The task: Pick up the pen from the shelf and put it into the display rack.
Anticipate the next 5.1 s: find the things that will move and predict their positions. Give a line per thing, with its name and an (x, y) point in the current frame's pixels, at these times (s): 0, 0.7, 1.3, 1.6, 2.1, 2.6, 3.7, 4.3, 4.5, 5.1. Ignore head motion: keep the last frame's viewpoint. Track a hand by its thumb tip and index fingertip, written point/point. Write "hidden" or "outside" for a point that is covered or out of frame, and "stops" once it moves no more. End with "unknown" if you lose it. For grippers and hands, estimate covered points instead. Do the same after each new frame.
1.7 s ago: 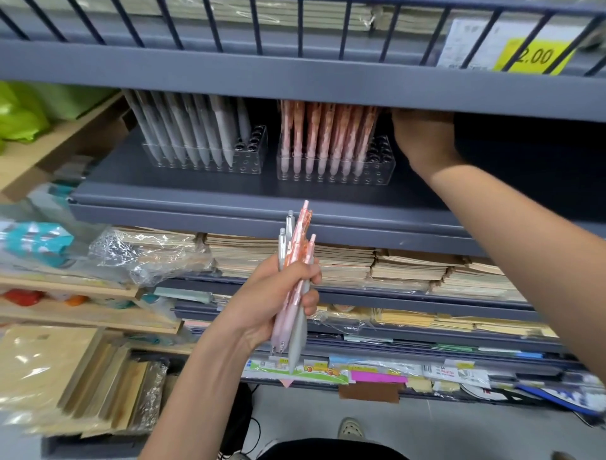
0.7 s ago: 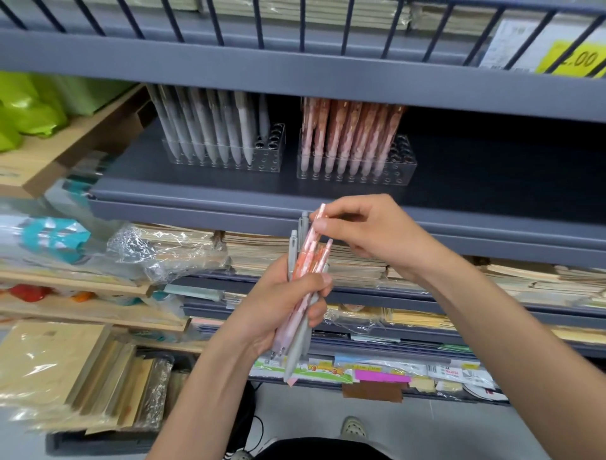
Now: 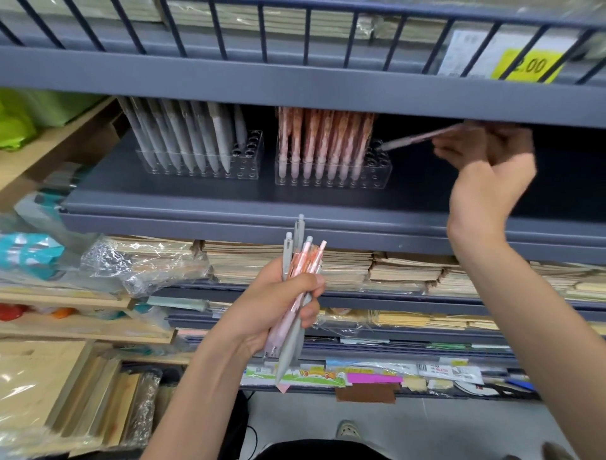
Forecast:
bunch of gray and pink pens: (294, 300) (300, 300) (292, 305) (279, 311) (280, 311) (300, 302) (313, 293) (306, 299) (300, 300) (298, 299)
pink patterned pen: (428, 136) (371, 136) (372, 138) hidden hidden hidden hidden hidden hidden hidden
pink patterned pen: (303, 286) (310, 288) (301, 293) (290, 297) (291, 299) (325, 258) (393, 138) (376, 141) stops
gray pen: hidden hidden hidden hidden hidden hidden (320, 286) (314, 285) (309, 286) (304, 289)
left hand: (323, 281)/(312, 279) (332, 281)/(317, 274) (325, 286)/(309, 282) (314, 290)/(300, 285) (318, 292)/(311, 278) (339, 285)/(323, 276) (345, 262)/(332, 266) (341, 275)/(329, 282) (336, 276)/(323, 288) (333, 277)/(324, 290)
right hand: (470, 128)/(477, 123) (386, 101)/(385, 107) (380, 104)/(379, 109) (344, 168)/(340, 174) (311, 251)/(309, 255) (348, 225)/(344, 231) (422, 125)/(408, 132) (389, 113)/(385, 120) (384, 148)/(376, 150) (311, 248)/(312, 244)

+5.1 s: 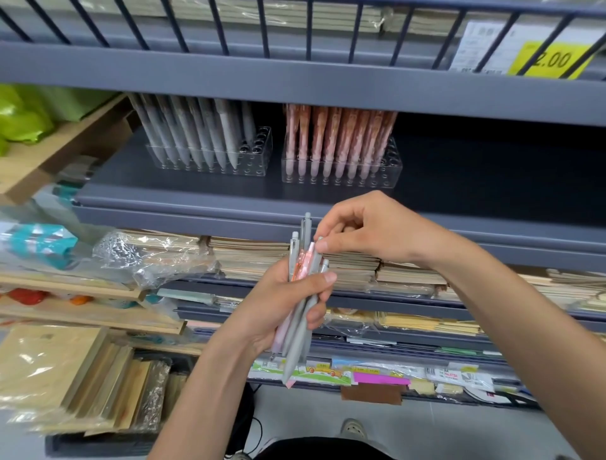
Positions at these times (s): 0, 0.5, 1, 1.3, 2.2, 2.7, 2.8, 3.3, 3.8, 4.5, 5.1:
bunch of gray and pink pens: (300, 299) (223, 302) (159, 313) (161, 312) (155, 307) (154, 310) (152, 311) (150, 316) (171, 318) (183, 329) (179, 324)
gray pen: (306, 289) (233, 284) (179, 264) (217, 192) (237, 144) (246, 123) (246, 123) (221, 121) stops
gray pen: hidden hidden hidden hidden hidden hidden hidden (132, 272) (165, 276) (209, 245) (254, 153)
gray pen: hidden (232, 324) (159, 338) (158, 332) (152, 330) (150, 335) (151, 336) (148, 343) (171, 341) (184, 344) (181, 339)
left hand: (337, 278)/(327, 290) (261, 273)/(256, 277) (193, 285)/(193, 285) (192, 282)/(196, 283) (183, 277)/(188, 280) (182, 282)/(189, 285) (184, 281)/(189, 290) (186, 290)/(181, 302) (210, 291)/(205, 296) (220, 292)/(224, 300) (210, 286)/(224, 292)
right hand: (314, 248)/(316, 243) (249, 235)/(253, 234) (184, 235)/(187, 227) (238, 161)/(233, 159) unknown

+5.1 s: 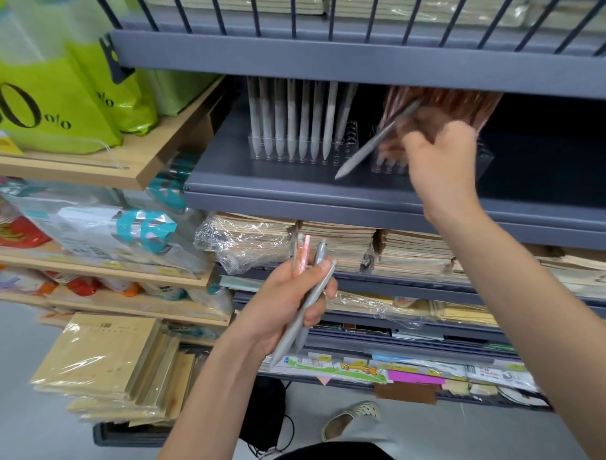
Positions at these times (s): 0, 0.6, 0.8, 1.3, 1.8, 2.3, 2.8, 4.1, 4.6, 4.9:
bunch of gray and pink pens: (300, 300) (289, 296) (285, 295) (285, 299) (288, 302) (277, 298) (281, 291) (269, 282) (274, 286) (269, 287)
gray pen: (377, 140) (347, 118) (343, 124) (341, 125) (341, 129) (342, 123) stops
gray pen: (303, 313) (290, 311) (285, 311) (285, 314) (288, 317) (283, 309) (318, 256) (364, 104) hidden hidden
gray pen: hidden hidden hidden hidden hidden hidden (288, 298) (277, 287) stops
pink patterned pen: hidden hidden hidden hidden hidden hidden (277, 279) (260, 275) (264, 281) (260, 280)
left hand: (332, 263)/(336, 272) (315, 261)/(320, 279) (310, 260)/(315, 277) (309, 264)/(313, 279) (313, 269)/(319, 282) (302, 257)/(317, 282) (303, 253)/(318, 279) (285, 247)/(287, 274) (283, 247)/(303, 253) (278, 247)/(295, 246)
right hand: (403, 124)/(393, 126) (367, 90)/(359, 100) (344, 89)/(344, 104) (340, 79)/(346, 92) (343, 96)/(349, 98) (317, 249)/(317, 253) (355, 217)/(350, 217) (375, 103)/(372, 105) (366, 108)/(357, 126) (355, 114)/(342, 127)

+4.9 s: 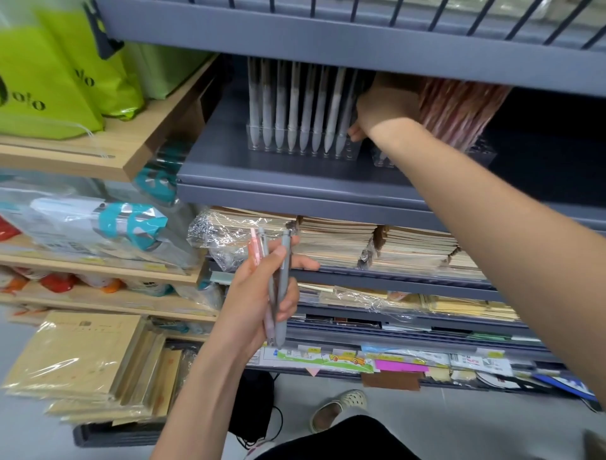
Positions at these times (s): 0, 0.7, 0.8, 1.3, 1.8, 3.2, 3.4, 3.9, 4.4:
bunch of gray and pink pens: (273, 286) (303, 279) (303, 278) (301, 281) (294, 266) (289, 259) (301, 259) hidden hidden
gray pen: (283, 287) (317, 280) (319, 278) (347, 233) (359, 198) hidden hidden hidden hidden
gray pen: (267, 273) (302, 265) (303, 265) (308, 269) (298, 252) (296, 251) (310, 248) (344, 234) (358, 210)
pink patterned pen: (263, 280) (291, 273) (291, 272) (296, 278) (290, 266) (278, 270) (290, 270) (308, 282) (310, 269)
left hand: (282, 244)/(299, 243) (318, 244)/(336, 258) (321, 243)/(339, 258) (324, 251)/(327, 259) (316, 234)/(318, 236) (295, 235)/(309, 256) (310, 242)/(313, 253) (327, 248)/(335, 255) (337, 245)/(340, 242)
right hand: (361, 105)/(346, 118) (337, 238)/(336, 241) (338, 232)/(337, 234) (375, 193)/(360, 187) (363, 192)/(364, 188) (367, 121)/(360, 141) (340, 175)/(341, 190) (357, 199)/(358, 207) (344, 216)/(351, 208)

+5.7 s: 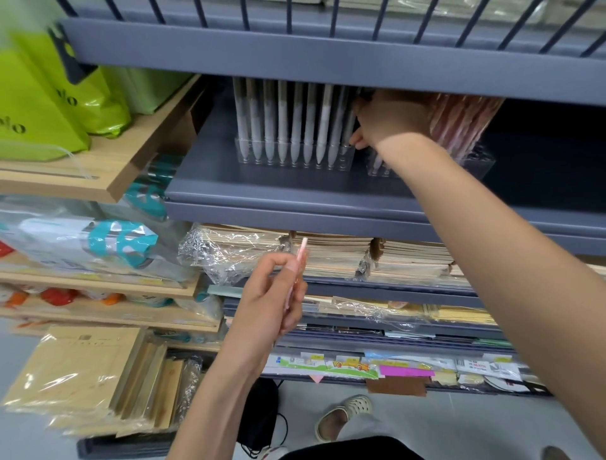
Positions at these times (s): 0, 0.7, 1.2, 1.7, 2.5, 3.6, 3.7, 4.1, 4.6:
gray pen: (349, 128) (376, 118) hidden hidden hidden hidden hidden hidden hidden
pink patterned pen: (294, 275) (377, 260) (589, 159) (502, 131) (481, 141) hidden hidden hidden hidden
left hand: (296, 264)/(303, 276) (370, 261)/(376, 256) (463, 222)/(451, 203) (448, 216)/(433, 196) (443, 222)/(437, 197) (372, 437)/(381, 445) outside outside outside
right hand: (359, 104)/(356, 125) (390, 238)/(385, 234) (596, 154)/outside (514, 120)/(496, 131) (498, 127)/(495, 115) outside outside outside outside

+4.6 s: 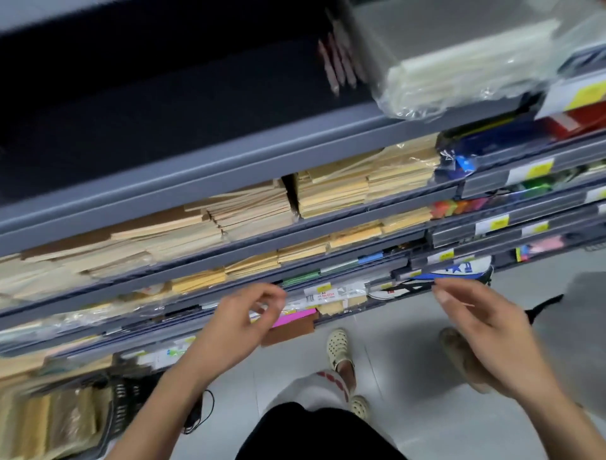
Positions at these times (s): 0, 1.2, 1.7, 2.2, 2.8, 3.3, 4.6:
small bunch of pink and gray pens: (338, 59) (333, 68) (323, 74) (269, 85) (250, 96) (261, 91) (255, 62)
pink patterned pen: hidden hidden hidden (301, 98) (300, 74) (300, 79) (330, 85)
left hand: (281, 304)/(288, 302) (354, 23)/(352, 37) (332, 56)/(331, 48) (282, 66)/(286, 65) (242, 39)/(243, 47) (253, 49)/(232, 70) (266, 72)/(262, 95)
right hand: (440, 298)/(434, 288) (359, 153)/(349, 122) (357, 152)/(353, 119) (327, 129)/(324, 109) (301, 95)/(304, 95) (321, 90)/(308, 89) (338, 105)/(353, 121)

